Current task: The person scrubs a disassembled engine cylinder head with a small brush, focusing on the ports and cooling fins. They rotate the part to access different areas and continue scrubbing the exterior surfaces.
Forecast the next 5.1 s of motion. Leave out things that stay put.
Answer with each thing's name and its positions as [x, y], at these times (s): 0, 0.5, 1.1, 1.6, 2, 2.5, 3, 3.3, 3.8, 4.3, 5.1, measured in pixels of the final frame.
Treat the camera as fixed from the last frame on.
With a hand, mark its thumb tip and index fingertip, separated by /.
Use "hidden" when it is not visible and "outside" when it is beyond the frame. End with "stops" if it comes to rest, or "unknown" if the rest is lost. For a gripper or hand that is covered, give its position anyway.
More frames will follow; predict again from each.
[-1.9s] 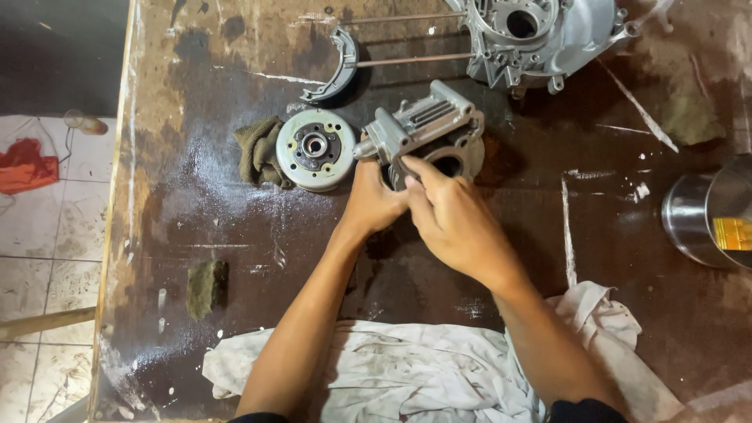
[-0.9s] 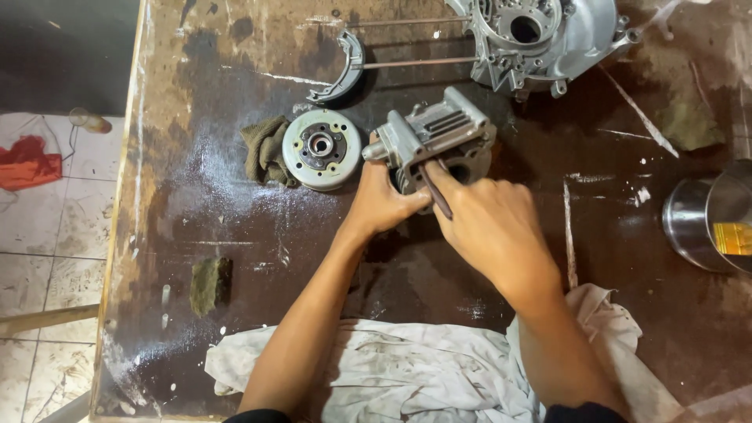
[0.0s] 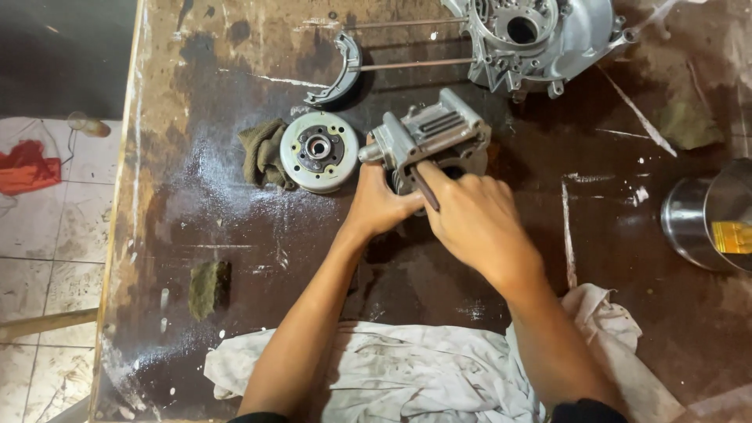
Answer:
folded brown sandpaper strip: [425, 187] [424, 184] [425, 194] [432, 203] [426, 195] [417, 191] [424, 185] [431, 188] [427, 184] [424, 188] [494, 188]
left hand: [433, 189]/[412, 141] [430, 190]/[415, 147] [435, 192]/[419, 151] [436, 196]/[412, 141] [433, 194]/[426, 158] [430, 193]/[421, 159] [433, 190]/[422, 153] [432, 191]/[417, 144] [427, 189]/[417, 145] [428, 190]/[413, 146] [420, 188]/[411, 143]
right hand: [430, 192]/[421, 168] [425, 190]/[419, 162] [433, 197]/[422, 172] [442, 207]/[427, 173] [435, 199]/[423, 164] [428, 192]/[418, 169] [429, 185]/[419, 164] [436, 191]/[424, 164] [419, 196]/[425, 162] [419, 204]/[424, 159] [482, 199]/[477, 162]

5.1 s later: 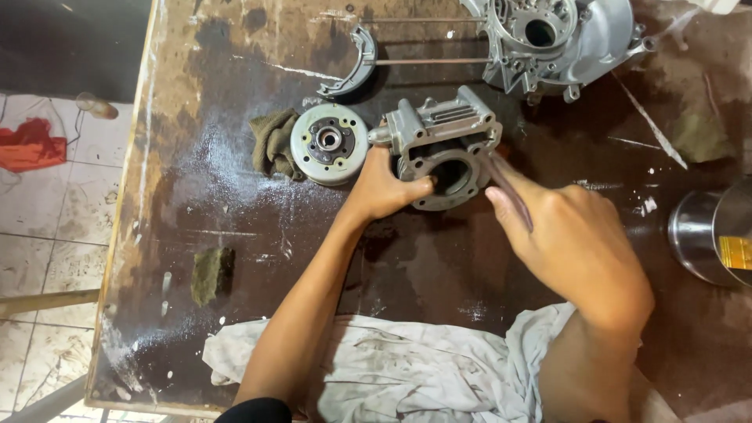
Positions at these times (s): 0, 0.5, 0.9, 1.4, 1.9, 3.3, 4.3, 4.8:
folded brown sandpaper strip: [506, 186] [487, 173] [473, 166] [509, 212] [452, 191] [444, 181] [464, 170] [464, 167]
right hand: [494, 195]/[490, 159] [475, 184]/[479, 147] [448, 176]/[469, 150] [498, 228]/[490, 175] [449, 205]/[442, 165] [454, 219]/[461, 146] [461, 179]/[460, 152] [460, 178]/[461, 157]

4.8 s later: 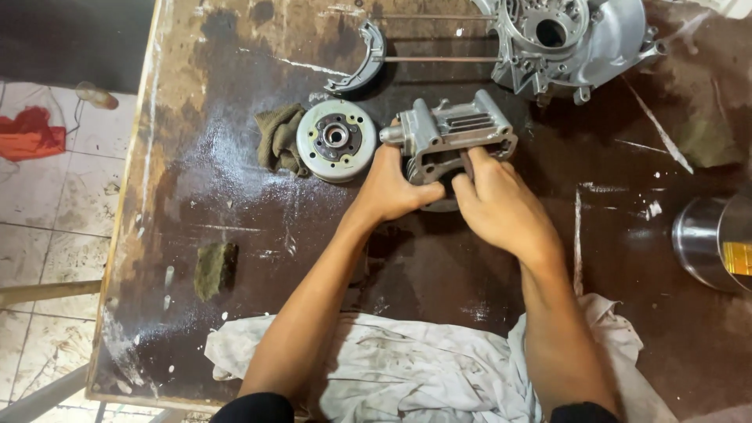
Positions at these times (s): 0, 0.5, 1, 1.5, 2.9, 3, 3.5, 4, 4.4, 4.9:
folded brown sandpaper strip: [468, 166] [476, 175] [471, 171] [473, 188] [516, 192] [563, 188] [513, 177] [512, 170] [511, 145] [543, 151]
right hand: [463, 177]/[465, 155] [468, 188]/[477, 153] [458, 186]/[473, 162] [461, 208]/[474, 165] [521, 215]/[510, 158] [556, 220]/[546, 151] [505, 193]/[502, 144] [502, 185]/[500, 145] [501, 172]/[503, 120] [518, 188]/[534, 129]

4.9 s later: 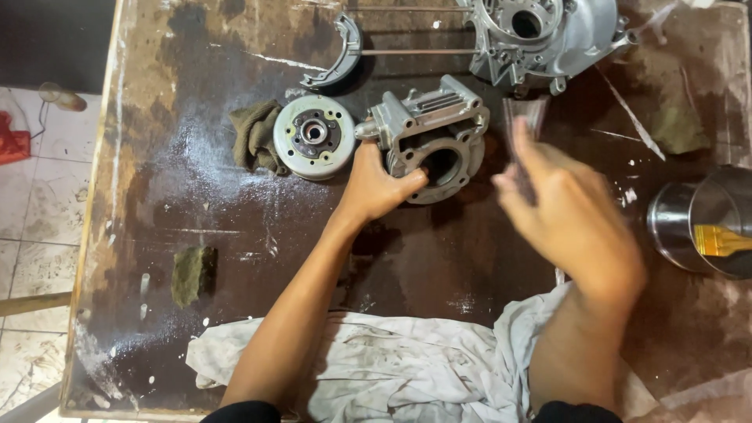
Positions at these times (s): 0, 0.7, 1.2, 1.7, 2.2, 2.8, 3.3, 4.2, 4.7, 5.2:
folded brown sandpaper strip: [523, 143] [472, 149] [443, 154] [442, 162] [525, 126] [744, 185] outside [471, 134] [495, 101] [499, 105]
left hand: [420, 174]/[404, 127] [424, 174]/[404, 129] [418, 174]/[404, 131] [419, 175]/[409, 134] [426, 169]/[411, 133] [433, 170]/[420, 127] [431, 163]/[422, 124] [430, 163]/[414, 120] stops
right hand: [500, 181]/[514, 122] [456, 204]/[487, 130] [441, 217]/[466, 135] [449, 226]/[471, 141] [514, 177]/[541, 124] [719, 207]/[728, 193] [738, 177]/outside [449, 188]/[462, 139] [436, 174]/[480, 108] [434, 178]/[477, 112]

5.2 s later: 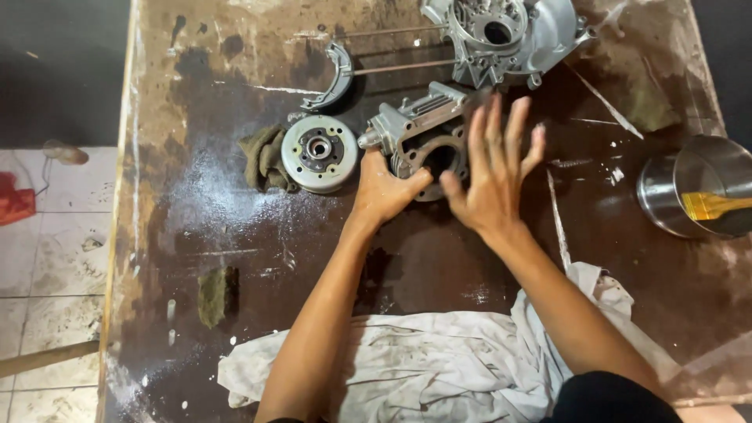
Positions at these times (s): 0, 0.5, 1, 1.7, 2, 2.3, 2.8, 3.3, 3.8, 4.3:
finned metal engine cylinder: [424, 141] [424, 142] [418, 146] [422, 143] [418, 140] [418, 142] [424, 146] [413, 144] [399, 139] [379, 129]
folded brown sandpaper strip: [481, 113] [487, 113] [444, 133] [533, 102] [482, 131] [471, 159] [512, 111] [541, 106] [675, 149] [711, 79]
left hand: [425, 174]/[403, 137] [423, 174]/[403, 137] [424, 179]/[408, 139] [421, 174]/[399, 140] [421, 169]/[396, 136] [420, 175]/[398, 138] [426, 186]/[395, 132] [407, 164]/[380, 141] [372, 162]/[400, 129] [359, 163]/[393, 102]
right hand: [432, 185]/[462, 122] [438, 177]/[473, 116] [427, 171]/[454, 109] [510, 126]/[535, 88] [482, 146]/[481, 126] [486, 167]/[486, 157] [516, 126]/[514, 113] [521, 120]/[536, 97] [668, 153]/[672, 145] [697, 93]/[713, 76]

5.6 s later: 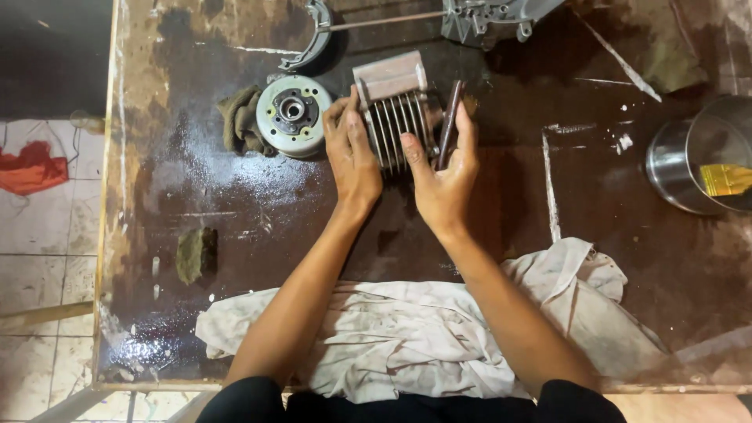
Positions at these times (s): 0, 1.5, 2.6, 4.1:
finned metal engine cylinder: [396, 113] [405, 125] [408, 113] [405, 110]
folded brown sandpaper strip: [450, 123] hidden [458, 141] [475, 119]
left hand: [355, 115]/[352, 88] [424, 173]/[368, 92] [420, 151]/[371, 96] [421, 149]/[366, 94]
right hand: [405, 140]/[452, 100] outside [470, 166]/[446, 136] [479, 135]/[495, 125]

